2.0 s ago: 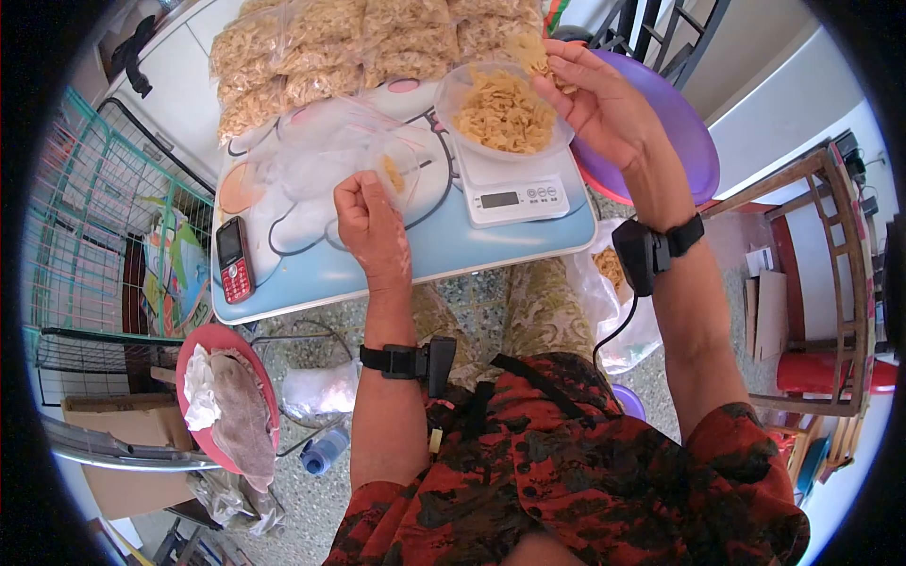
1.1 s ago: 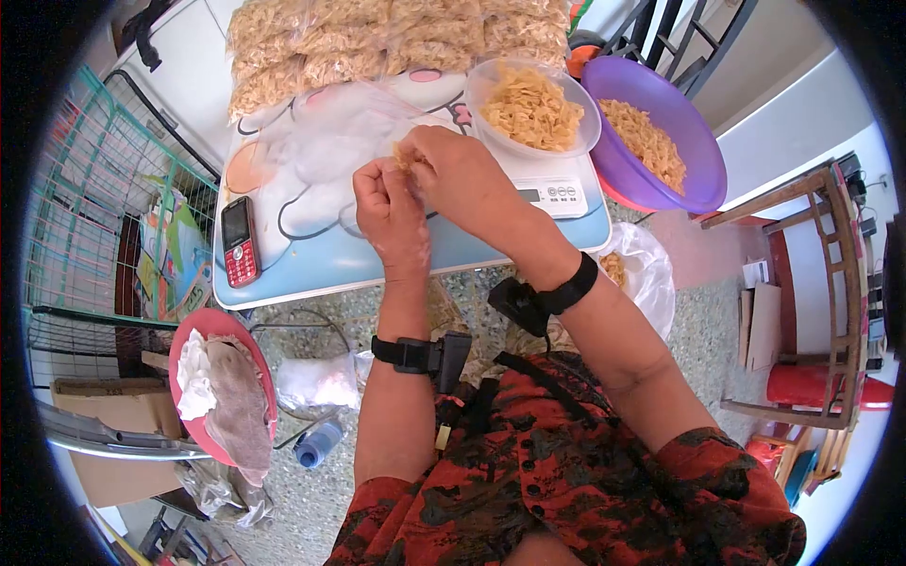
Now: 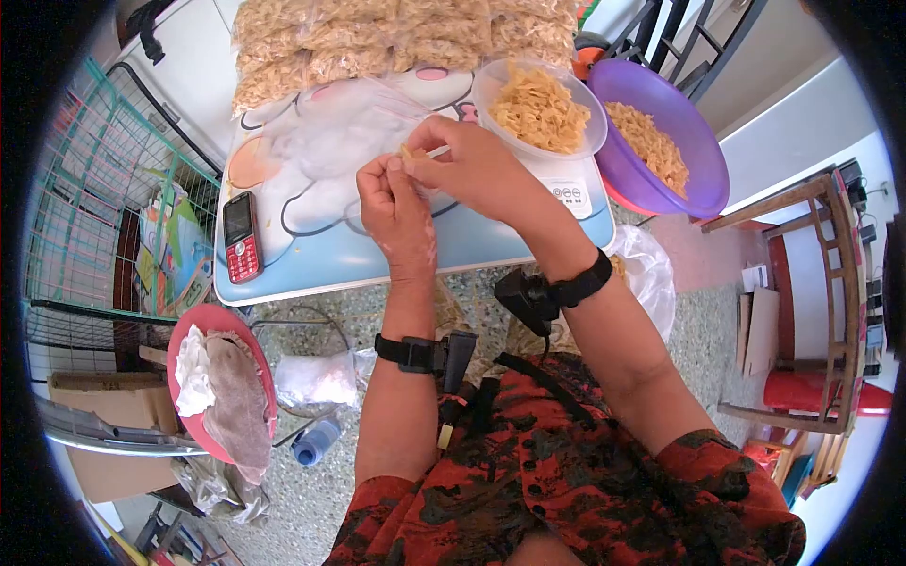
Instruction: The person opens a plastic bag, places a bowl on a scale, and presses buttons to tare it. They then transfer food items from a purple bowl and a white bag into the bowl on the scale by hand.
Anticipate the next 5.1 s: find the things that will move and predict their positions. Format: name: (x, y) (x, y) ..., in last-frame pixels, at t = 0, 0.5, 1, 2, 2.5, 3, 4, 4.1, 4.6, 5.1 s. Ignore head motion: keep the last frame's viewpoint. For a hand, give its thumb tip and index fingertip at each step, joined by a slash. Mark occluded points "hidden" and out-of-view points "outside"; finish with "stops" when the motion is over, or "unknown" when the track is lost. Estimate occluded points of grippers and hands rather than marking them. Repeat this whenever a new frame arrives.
clear plastic zip bag: (401, 139) (403, 147) (401, 152) (419, 148) stops
handful of yellow dried food pieces: hidden hidden hidden hidden hidden hidden (604, 59) (605, 59) (594, 62) (585, 66)
right hand: (416, 159)/(421, 154) (421, 143)/(420, 136) (434, 157)/(416, 145) (457, 203)/(437, 176) (590, 91)/(588, 75) (542, 88)/(537, 67) (611, 64)/(600, 62) (614, 65)/(604, 62) (561, 91)/(566, 89) (541, 102)/(559, 89)

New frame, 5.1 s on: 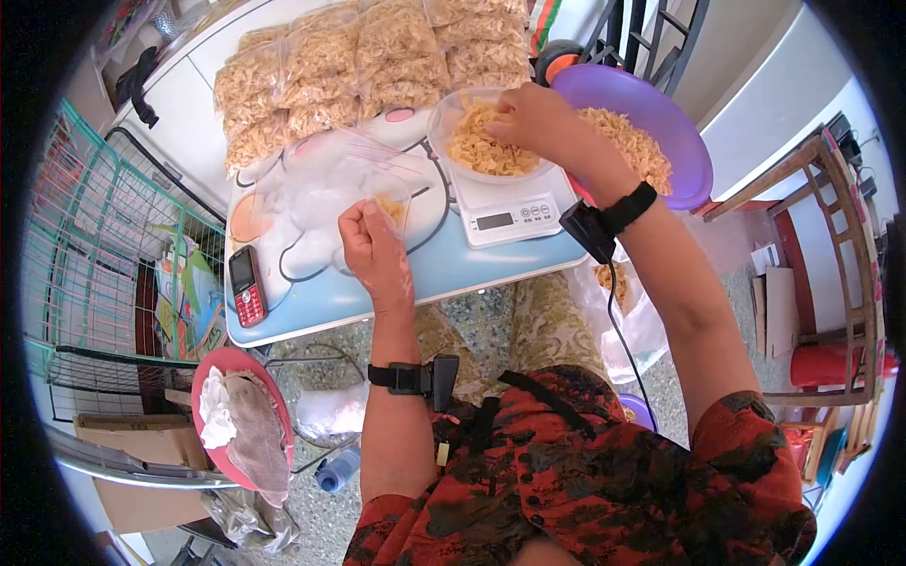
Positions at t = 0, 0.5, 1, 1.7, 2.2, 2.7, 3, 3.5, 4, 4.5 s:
clear plastic zip bag: (385, 194) (385, 195) (387, 194) (383, 195) (365, 193) (360, 192) (363, 190) (349, 213) (324, 239) (361, 237)
handful of yellow dried food pieces: (524, 85) (519, 89) (535, 90) (491, 141) (377, 202) (371, 196) (363, 198) (344, 203) hidden hidden
left hand: (368, 203)/(375, 206) (368, 205)/(375, 208) (368, 204)/(376, 207) (366, 205)/(373, 207) (360, 206)/(367, 208) (352, 210)/(362, 210) (362, 199)/(371, 196) (311, 193)/(324, 195) (263, 196)/(277, 198) (336, 203)/(342, 208)
right hand: (492, 129)/(510, 111) (526, 96)/(523, 99) (541, 83)/(532, 86) (468, 129)/(460, 133) (385, 193)/(390, 191) (385, 198)/(379, 180) (387, 209)/(383, 208) (349, 198)/(361, 187) (346, 216)/(346, 202) (398, 230)/(381, 214)

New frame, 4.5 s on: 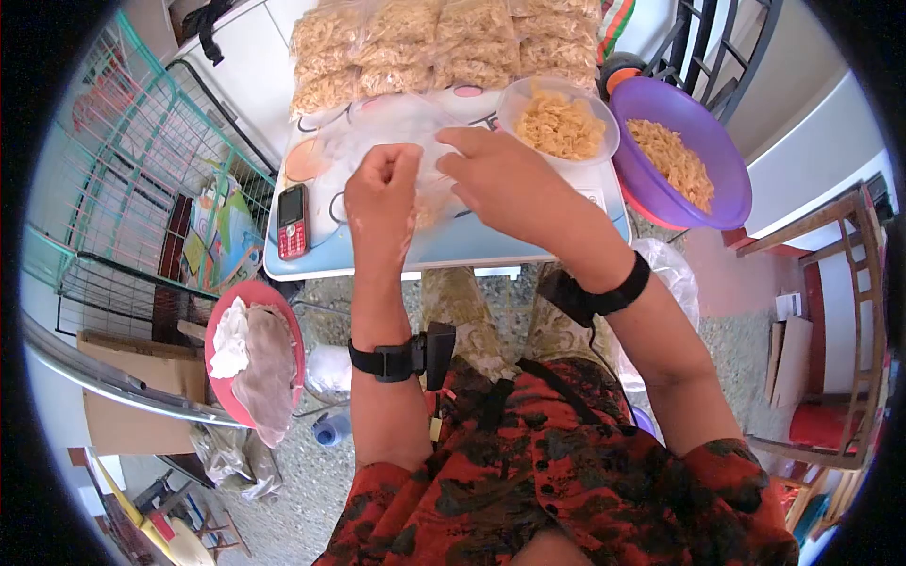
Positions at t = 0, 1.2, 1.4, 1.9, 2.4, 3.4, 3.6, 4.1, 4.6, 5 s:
clear plastic zip bag: (426, 184) (412, 163) stops
left hand: (409, 148)/(413, 156) (453, 164)/(455, 169) stops
right hand: (462, 185)/(449, 166) (551, 102)/(543, 80) (540, 104)/(541, 89) (556, 98)/(557, 91) (584, 116)/(585, 109) (577, 130)/(569, 110) (584, 119)/(578, 107) (584, 121)/(583, 110) (584, 132)/(574, 100) (583, 127)/(579, 107)

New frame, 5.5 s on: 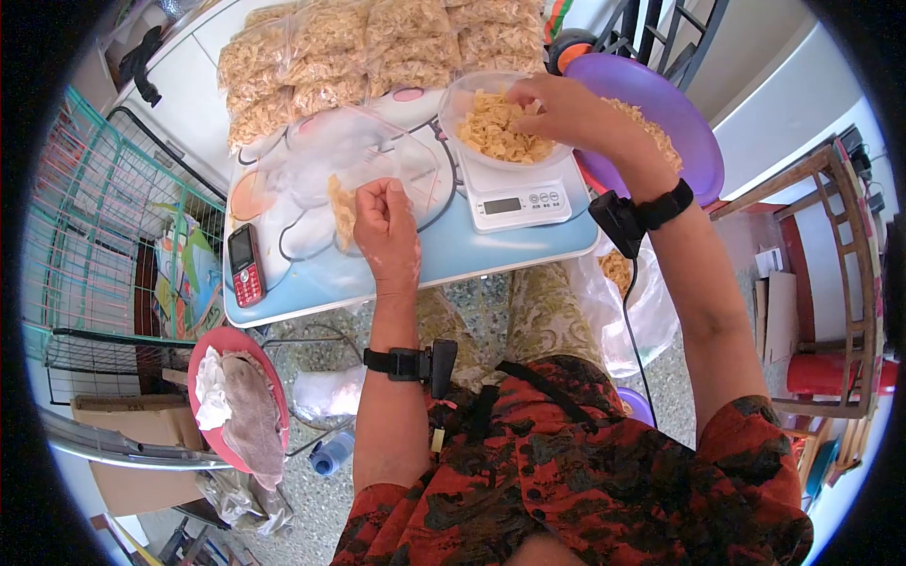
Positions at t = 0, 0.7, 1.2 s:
right hand: (520, 124)/(512, 103) (516, 105)/(523, 98) (501, 130)/(500, 118)

